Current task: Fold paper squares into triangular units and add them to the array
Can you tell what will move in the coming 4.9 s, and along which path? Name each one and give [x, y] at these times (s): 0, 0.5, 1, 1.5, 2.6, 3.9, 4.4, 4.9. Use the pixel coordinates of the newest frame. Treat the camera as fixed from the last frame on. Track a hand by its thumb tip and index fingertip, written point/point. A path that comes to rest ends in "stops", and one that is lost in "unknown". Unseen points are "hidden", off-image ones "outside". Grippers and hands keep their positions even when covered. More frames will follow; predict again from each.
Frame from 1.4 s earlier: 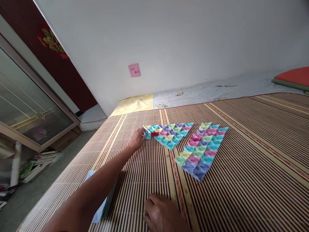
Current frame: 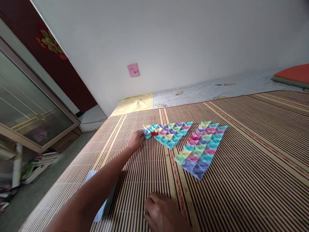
lavender paper square: [100, 210] [100, 210] [100, 210] [100, 210] [97, 194] [128, 199] [137, 191] [146, 164]
left hand: [147, 136]/[146, 132] [147, 135]/[146, 132] [147, 134]/[145, 131] [86, 161]/[86, 160] [39, 197]/[28, 200] [117, 166]/[132, 165] [133, 180]/[132, 182] [134, 172]/[141, 167]
right hand: [150, 214]/[146, 214] [149, 214]/[146, 213] [151, 212]/[146, 214] [153, 207]/[144, 210] [100, 219]/[99, 207] [139, 172]/[139, 180] [141, 173]/[148, 178] [157, 159]/[160, 161]

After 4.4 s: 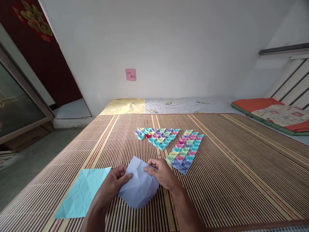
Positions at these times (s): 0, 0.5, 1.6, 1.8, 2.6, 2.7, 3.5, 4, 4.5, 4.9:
lavender paper square: [139, 183] [146, 160] [133, 165] [132, 163] [136, 167] [139, 171] [142, 174] [139, 167] [145, 169] [144, 164]
left hand: [135, 173]/[131, 177] [136, 167]/[140, 163] [133, 167]/[132, 173] [131, 162]/[131, 172] [135, 165]/[135, 165] [138, 168]/[137, 167] [138, 168]/[135, 161] [139, 166]/[139, 168] [137, 169]/[137, 162] [139, 167]/[137, 163]
right hand: [142, 167]/[147, 172] [156, 156]/[156, 159] [143, 170]/[141, 176] [150, 159]/[143, 170] [144, 165]/[144, 167] [144, 167]/[144, 167] [144, 165]/[143, 161] [144, 164]/[142, 162] [149, 161]/[147, 160] [155, 154]/[150, 161]

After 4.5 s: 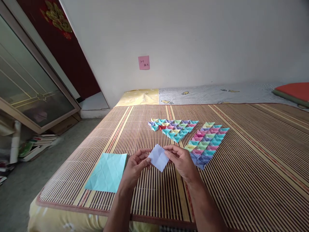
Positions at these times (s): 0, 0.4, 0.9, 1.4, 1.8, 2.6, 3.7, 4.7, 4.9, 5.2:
lavender paper square: [159, 158] [159, 153] [157, 150] [159, 151] [161, 150] [155, 148] [151, 150] [150, 150] [149, 150] [148, 148]
left hand: [152, 158]/[152, 151] [153, 156]/[151, 152] [152, 153]/[150, 150] [153, 154]/[151, 149] [160, 159]/[155, 145] [155, 152]/[160, 159] [149, 151]/[148, 158] [147, 150]/[147, 157] [147, 151]/[148, 154] [147, 151]/[149, 154]
right hand: [163, 151]/[161, 150] [170, 144]/[164, 151] [161, 155]/[159, 153] [163, 153]/[161, 152] [161, 152]/[157, 148] [159, 150]/[156, 157] [165, 145]/[164, 153] [169, 158]/[158, 149] [162, 160]/[153, 152] [158, 156]/[155, 156]

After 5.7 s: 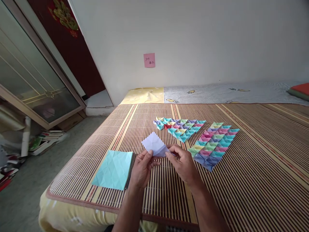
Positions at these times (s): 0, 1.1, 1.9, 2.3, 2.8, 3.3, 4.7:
lavender paper square: [155, 146] [162, 156] [154, 154] [161, 163] [162, 163] [161, 160] [153, 153]
left hand: [156, 150]/[157, 148] [159, 154]/[155, 147] [156, 155]/[156, 156] [161, 163]/[163, 163] [160, 162]/[163, 161] [159, 159]/[160, 158] [153, 154]/[153, 151]
right hand: [166, 152]/[166, 157] [171, 146]/[170, 137] [164, 146]/[162, 150] [159, 156]/[157, 157] [159, 158]/[158, 160] [159, 160]/[157, 162] [165, 145]/[159, 144]

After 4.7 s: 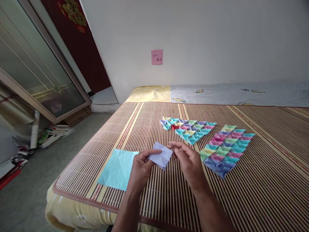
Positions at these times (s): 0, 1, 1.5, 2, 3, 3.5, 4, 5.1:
lavender paper square: [161, 155] [171, 166] [169, 160] [164, 156] [162, 158] [161, 159] [162, 161] [161, 164]
left hand: [162, 156]/[162, 153] [161, 158]/[167, 153] [164, 160]/[168, 156] [159, 159]/[161, 149] [161, 156]/[159, 155] [160, 154]/[159, 156] [164, 158]/[161, 158] [161, 153]/[156, 148]
right hand: [174, 148]/[167, 146] [169, 151]/[170, 157] [172, 145]/[166, 148] [172, 158]/[167, 151] [166, 163]/[160, 153] [168, 166]/[161, 152] [166, 154]/[166, 160] [166, 154]/[169, 163]

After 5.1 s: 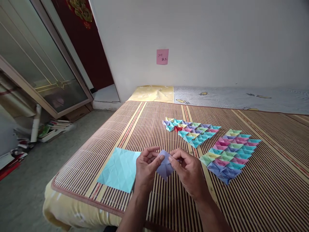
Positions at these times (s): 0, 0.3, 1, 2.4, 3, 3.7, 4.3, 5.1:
lavender paper square: [165, 166] [166, 165] [167, 167] [170, 168] [177, 169] [169, 167] [173, 174] [165, 152]
left hand: [165, 154]/[159, 149] [167, 157]/[166, 157] [169, 157]/[167, 161] [178, 168]/[169, 168] [169, 159]/[170, 173] [171, 163]/[171, 162] [173, 166]/[168, 168] [165, 156]/[160, 155]
right hand: [170, 156]/[173, 165] [172, 157]/[175, 165] [172, 157]/[175, 165] [175, 154]/[175, 160] [178, 152]/[179, 159] [171, 160]/[176, 170] [170, 164]/[175, 172] [169, 155]/[168, 159]

